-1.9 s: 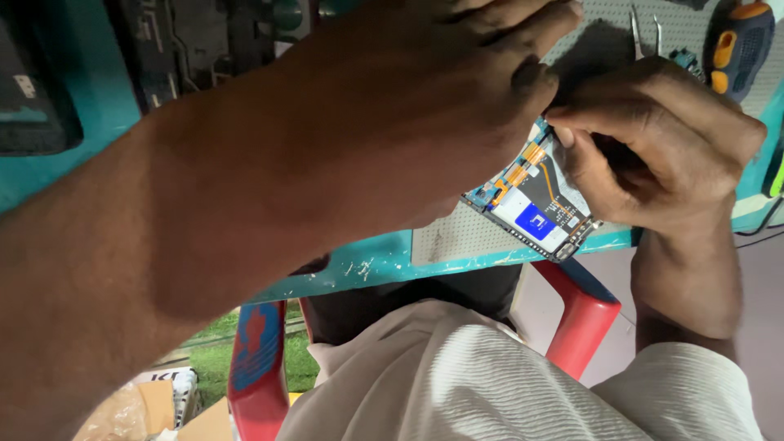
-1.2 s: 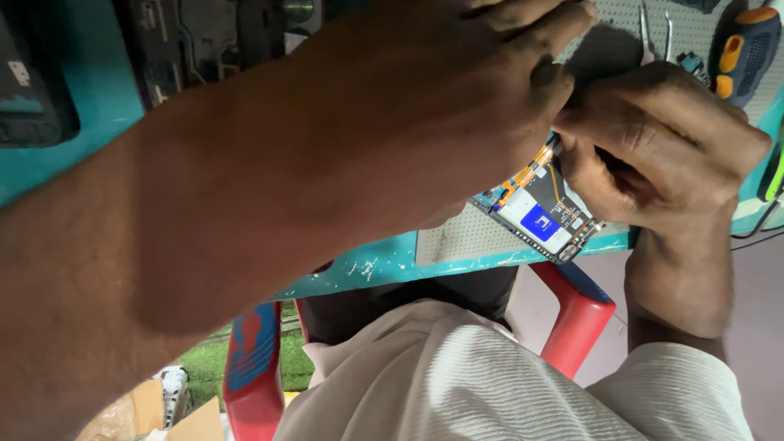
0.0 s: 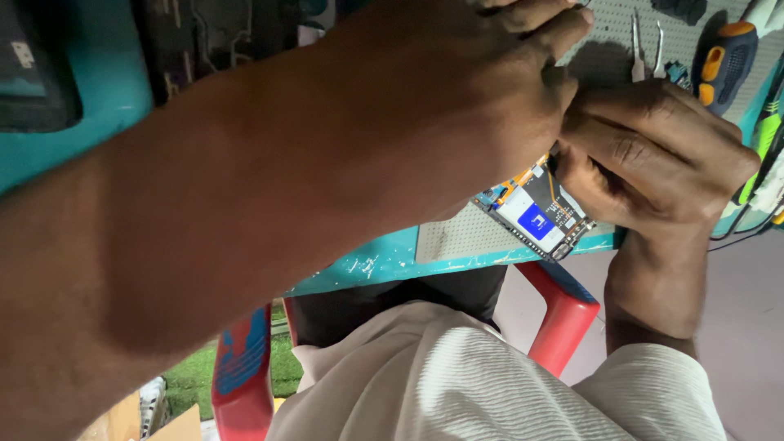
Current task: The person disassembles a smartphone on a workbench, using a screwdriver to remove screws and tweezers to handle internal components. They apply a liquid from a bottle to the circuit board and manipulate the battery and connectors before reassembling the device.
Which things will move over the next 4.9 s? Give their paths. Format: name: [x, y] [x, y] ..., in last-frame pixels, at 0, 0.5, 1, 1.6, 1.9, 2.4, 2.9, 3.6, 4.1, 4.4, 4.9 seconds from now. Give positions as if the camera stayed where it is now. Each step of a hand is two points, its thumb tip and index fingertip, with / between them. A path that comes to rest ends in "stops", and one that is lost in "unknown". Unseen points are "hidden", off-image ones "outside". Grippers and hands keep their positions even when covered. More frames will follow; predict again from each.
metal tweezers: [647, 69] [647, 69] [647, 69] [647, 69] [647, 69] [647, 69] [647, 69] [737, 342] [629, 268] [580, 241] [560, 222]
opened smartphone with exposed battery and circuit board: [534, 192] [536, 193] [526, 197] [514, 177] [519, 179] [524, 177] [525, 175] [531, 171] [537, 169] [534, 174] [525, 170]
left hand: [496, 111]/[528, 67] [470, 109]/[480, 108] [478, 128]/[503, 101] [439, 155]/[489, 100] [435, 149]/[493, 78] [437, 121]/[500, 70] [432, 124]/[474, 81] [428, 148]/[487, 68] [443, 133]/[483, 72] [473, 115]/[482, 75] [474, 126]/[459, 88]
right hand: [578, 117]/[574, 118] [583, 115]/[564, 110] [561, 126]/[555, 120] [558, 111]/[562, 95] [551, 125]/[560, 101] [557, 120]/[564, 103] [570, 106]/[586, 92] [748, 288]/[765, 295] [607, 284]/[644, 223] [553, 212]/[583, 195] [534, 192]/[567, 179]

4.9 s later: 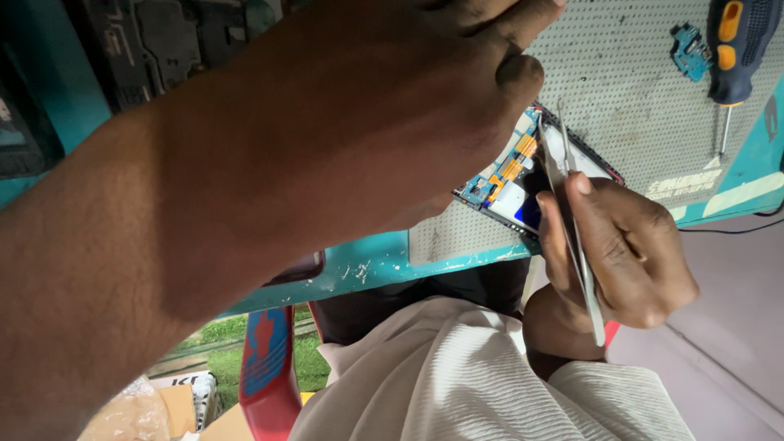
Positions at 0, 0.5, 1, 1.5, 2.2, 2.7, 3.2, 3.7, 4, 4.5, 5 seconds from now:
metal tweezers: [573, 230] [570, 232] [571, 234] [579, 235] [749, 54] [661, 44] stops
opened smartphone with exposed battery and circuit board: [533, 173] [540, 177] [542, 181] [544, 180] [559, 172] [535, 178] stops
left hand: [474, 125]/[456, 83] [455, 165]/[514, 80] [472, 143]/[511, 90] [488, 144]/[501, 98] [461, 159]/[491, 101] [444, 171]/[500, 105] [456, 154]/[476, 107] [451, 156]/[474, 97] [457, 165]/[468, 91] [457, 226]/[486, 117] [456, 205]/[501, 122]
right hand: [545, 191]/[582, 177] [544, 196]/[580, 182] [543, 201]/[579, 188] [548, 207]/[585, 193] [663, 134]/[725, 145] [578, 130]/[585, 117] [563, 113]/[565, 106] [572, 108]/[561, 105] [571, 116]/[564, 105] [567, 114]/[566, 106] [567, 110]/[562, 105]

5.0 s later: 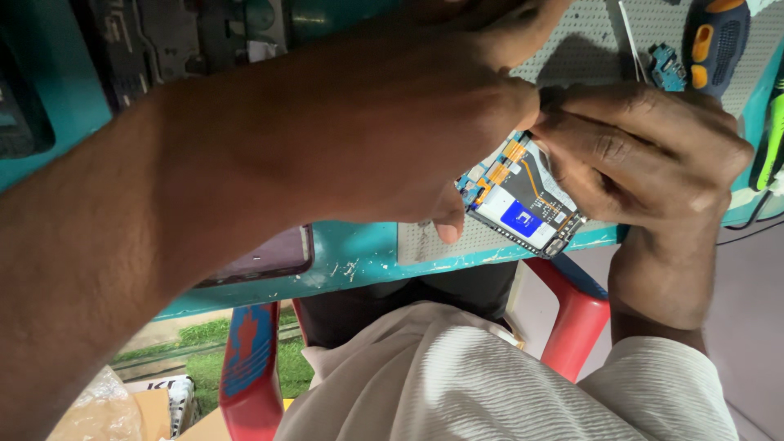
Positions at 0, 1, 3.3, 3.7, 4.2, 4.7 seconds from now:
opened smartphone with exposed battery and circuit board: [518, 183] [513, 185] [517, 202] [510, 207] [522, 203] [525, 203]
left hand: [447, 206]/[489, 127] [462, 196]/[464, 126] [515, 73]/[535, 38] [548, 96]/[523, 75] [538, 131]/[519, 103] [543, 110]/[527, 97]
right hand: [553, 119]/[548, 113] [544, 130]/[542, 122] [556, 135]/[553, 127] [564, 126]/[560, 125] [569, 123]/[556, 118] [563, 135]/[570, 123]

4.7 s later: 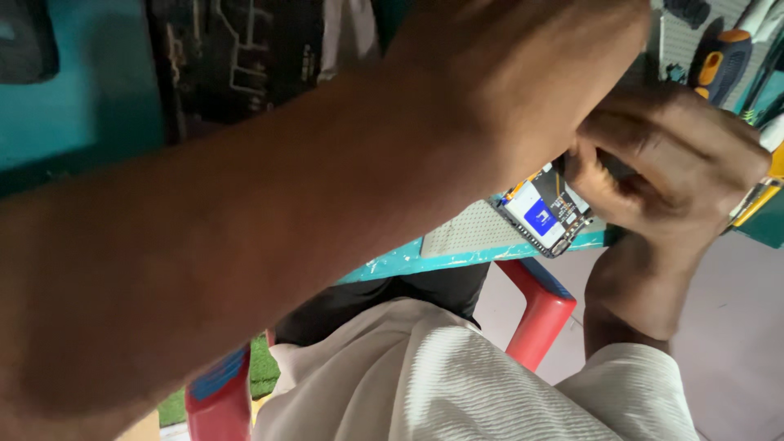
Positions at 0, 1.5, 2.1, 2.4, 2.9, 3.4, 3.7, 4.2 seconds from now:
opened smartphone with exposed battery and circuit board: [537, 191] [563, 182] [562, 188] [549, 185] stops
left hand: [560, 102]/[550, 87] [572, 91]/[567, 83] [569, 85]/[568, 74] [572, 79]/[571, 68] [573, 79]/[577, 66] [571, 85]/[581, 70] [571, 86]/[585, 69] [572, 99]/[579, 76]
right hand: [577, 127]/[587, 115] [603, 126]/[628, 106] [597, 131]/[612, 105] [590, 131]/[608, 112] [599, 136]/[603, 113] [601, 123]/[616, 106] [591, 129]/[606, 112] [593, 118]/[612, 118]

